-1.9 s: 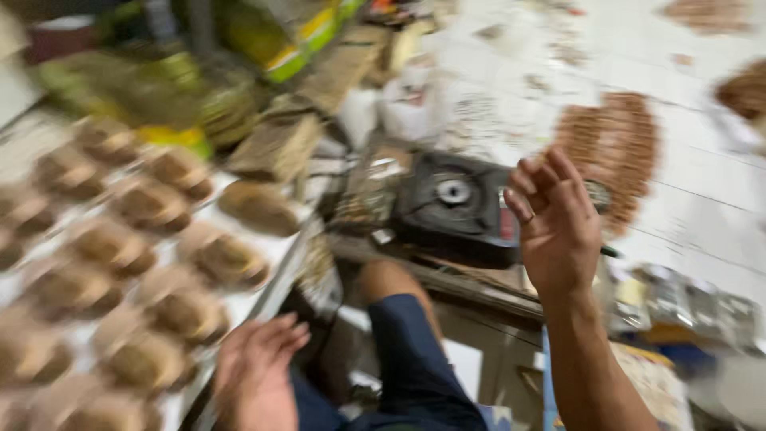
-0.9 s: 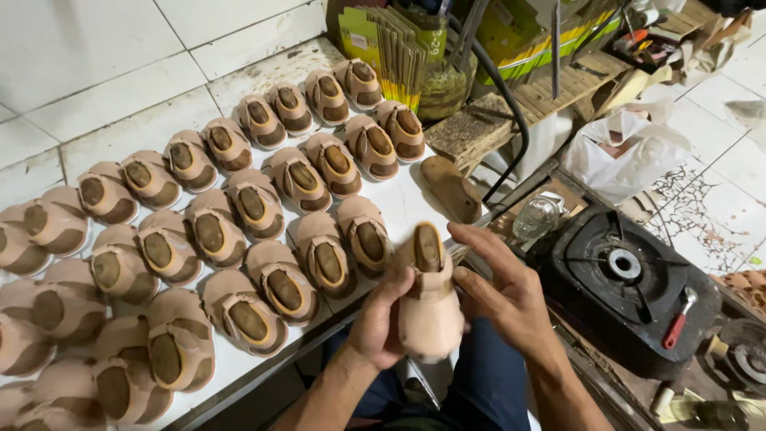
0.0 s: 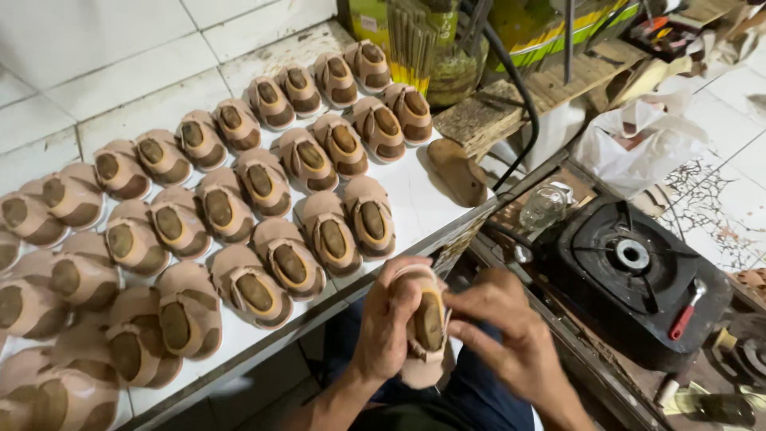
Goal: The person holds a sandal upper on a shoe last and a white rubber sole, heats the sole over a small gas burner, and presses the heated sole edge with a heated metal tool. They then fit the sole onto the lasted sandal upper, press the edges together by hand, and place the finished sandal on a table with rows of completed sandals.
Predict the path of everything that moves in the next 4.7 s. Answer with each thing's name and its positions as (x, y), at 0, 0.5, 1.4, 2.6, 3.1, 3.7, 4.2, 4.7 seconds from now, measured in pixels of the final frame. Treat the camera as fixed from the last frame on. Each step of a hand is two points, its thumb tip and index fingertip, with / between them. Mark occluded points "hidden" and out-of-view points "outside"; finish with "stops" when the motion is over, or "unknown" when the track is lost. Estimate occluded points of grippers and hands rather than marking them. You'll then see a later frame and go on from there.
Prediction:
beige child's sandal: (424, 329) (444, 315) (449, 302) (421, 232) (378, 260) (240, 307) (340, 206) (389, 238)
wooden shoe last: (429, 321) (447, 314) (428, 311) (427, 280) (559, 117) (424, 192) (415, 187) (415, 187)
left hand: (411, 287)/(427, 263) (437, 275)/(451, 259) (404, 238)/(427, 251) (398, 172)/(425, 177) (342, 178)/(366, 184) (171, 228)/(237, 224) (281, 98)/(353, 126) (348, 102)/(422, 154)
right hand: (451, 327)/(446, 296) (470, 318)/(473, 306) (478, 275)/(477, 263) (456, 245)/(488, 253) outside (422, 155)/(414, 134) (440, 97)/(407, 101) (438, 160)/(423, 141)

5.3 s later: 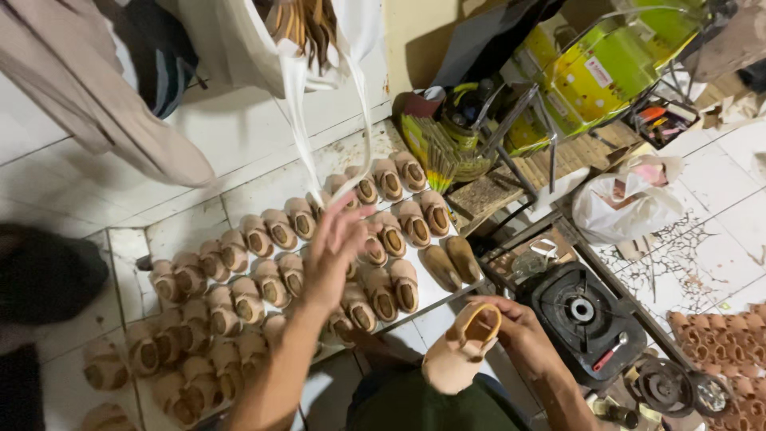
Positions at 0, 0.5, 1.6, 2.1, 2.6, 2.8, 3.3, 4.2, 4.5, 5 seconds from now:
beige child's sandal: (462, 347) (443, 271) hidden hidden (476, 228) (475, 249) (506, 278) hidden hidden outside
beige child's sandal: (403, 285) (403, 285) (403, 285) (403, 285) (403, 285) (398, 271) (404, 272) (389, 280) (439, 328) (411, 347)
wooden shoe last: (406, 295) hidden hidden hidden hidden hidden hidden (378, 259) (446, 304) (417, 326)
white cloth tote bag: (299, 42) outside outside outside (280, 72) stops
left hand: (355, 221)/(361, 202) (340, 193)/(338, 178) unknown
right hand: (485, 314)/(471, 306) (482, 258)/(467, 236) unknown

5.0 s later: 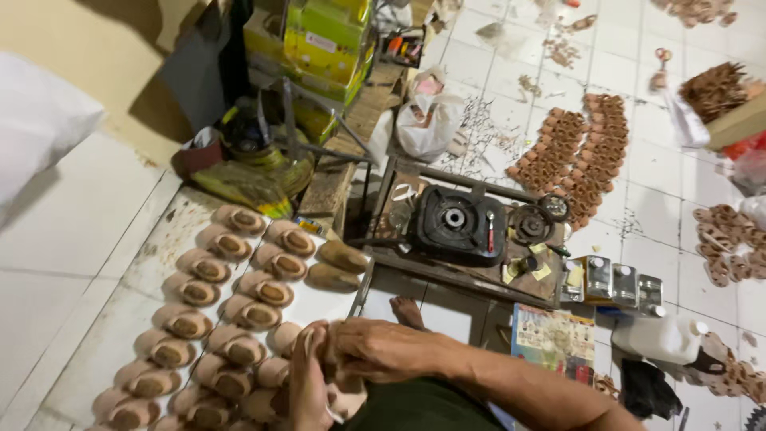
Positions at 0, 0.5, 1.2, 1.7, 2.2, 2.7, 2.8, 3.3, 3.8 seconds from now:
beige child's sandal: (336, 381) (319, 371) (318, 401) outside (304, 418) (359, 344) (368, 332) (360, 316) (332, 297)
wooden shoe last: (334, 353) (319, 352) (358, 314) (317, 326) (306, 303) stops
left hand: (313, 333)/(324, 327) (321, 354)/(305, 336) (291, 369)/(300, 361) outside (271, 398)/(287, 369) (342, 314)/(345, 301) (349, 300)/(350, 289) (334, 313)/(339, 309) (293, 300)/(326, 272)
right hand: (346, 380)/(345, 366) (343, 376)/(337, 345) (380, 302)/(381, 315) (310, 309)/(309, 328) (320, 394)/(295, 362) (380, 337)/(375, 333) (388, 321)/(379, 320) (379, 314)/(367, 309) (379, 306)/(358, 286)

